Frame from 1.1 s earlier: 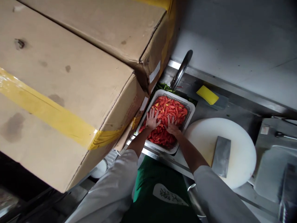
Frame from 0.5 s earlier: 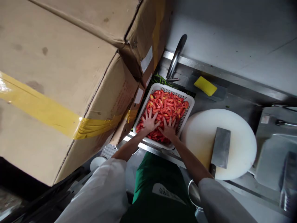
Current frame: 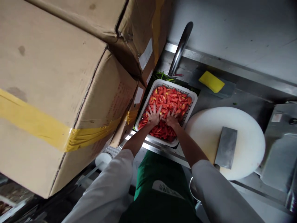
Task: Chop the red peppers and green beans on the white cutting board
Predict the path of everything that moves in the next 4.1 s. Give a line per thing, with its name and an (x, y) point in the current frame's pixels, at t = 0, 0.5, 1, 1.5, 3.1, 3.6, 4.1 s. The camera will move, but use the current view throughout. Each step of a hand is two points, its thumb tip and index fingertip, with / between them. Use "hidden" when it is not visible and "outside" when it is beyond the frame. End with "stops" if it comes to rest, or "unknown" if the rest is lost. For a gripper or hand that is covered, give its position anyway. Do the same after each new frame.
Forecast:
white plastic basket of chopped red vegetables: (167, 113) (167, 113) (167, 113) (167, 113) (167, 111) (168, 111) (171, 120)
left hand: (163, 114)/(160, 105) (156, 116)/(157, 110) (157, 119)/(156, 112) (152, 134)/(149, 129) (142, 136)/(139, 134) (141, 129)/(139, 131) (142, 137)/(140, 142)
right hand: (162, 118)/(169, 111) (170, 120)/(171, 113) (172, 109)/(176, 103) (167, 105)/(173, 101) (186, 92)/(189, 91) (185, 92)/(189, 92) (183, 90)/(188, 88)

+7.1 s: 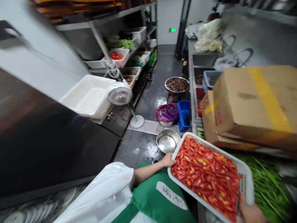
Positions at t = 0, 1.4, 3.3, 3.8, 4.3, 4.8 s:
white plastic basket of chopped red vegetables: (210, 177) (198, 168) (205, 174) (166, 139) (164, 115) (167, 87)
left hand: (175, 163)/(178, 160) (177, 159)/(175, 156) (174, 158)/(179, 152) (152, 130)/(160, 128) (152, 99)/(157, 100) (156, 77)/(160, 77)
right hand: (242, 194)/(243, 203) (244, 194)/(245, 200) (240, 196)/(233, 199) unknown

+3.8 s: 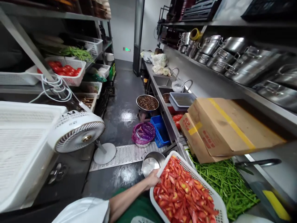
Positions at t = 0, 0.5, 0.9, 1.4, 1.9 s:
white plastic basket of chopped red vegetables: (187, 192) (162, 151) (151, 113) (149, 92) (157, 84)
left hand: (161, 184)/(168, 175) (141, 133)/(146, 131) (135, 102)/(139, 101) (141, 83)/(142, 84) (152, 77)/(152, 78)

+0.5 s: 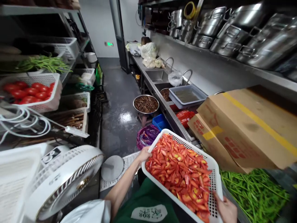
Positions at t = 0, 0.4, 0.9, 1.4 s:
white plastic basket of chopped red vegetables: (182, 175) (157, 124) (148, 94) (154, 81)
left hand: (152, 157)/(157, 151) (136, 114)/(140, 112) (136, 85)/(138, 86) (146, 74)/(147, 74)
right hand: (214, 192)/(215, 199) (178, 128)/(178, 132) (160, 100)/(160, 103) (160, 87)/(160, 89)

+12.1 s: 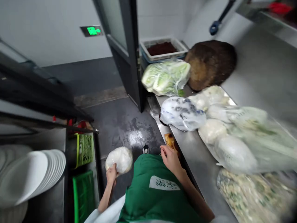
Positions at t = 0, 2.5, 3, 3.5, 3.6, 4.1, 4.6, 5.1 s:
small round plastic bag of pale food: hidden (230, 195) (230, 195) (230, 195) (230, 195) (225, 188) (218, 183) (218, 183)

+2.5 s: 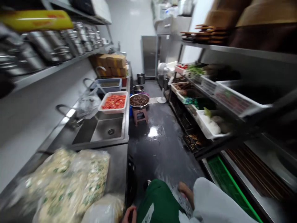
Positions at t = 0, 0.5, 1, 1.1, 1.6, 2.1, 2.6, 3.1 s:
small round plastic bag of pale food: (104, 211) (104, 211) (104, 211) (104, 211) outside outside stops
left hand: (138, 206)/(138, 207) (131, 220)/(133, 220) outside outside outside outside outside outside

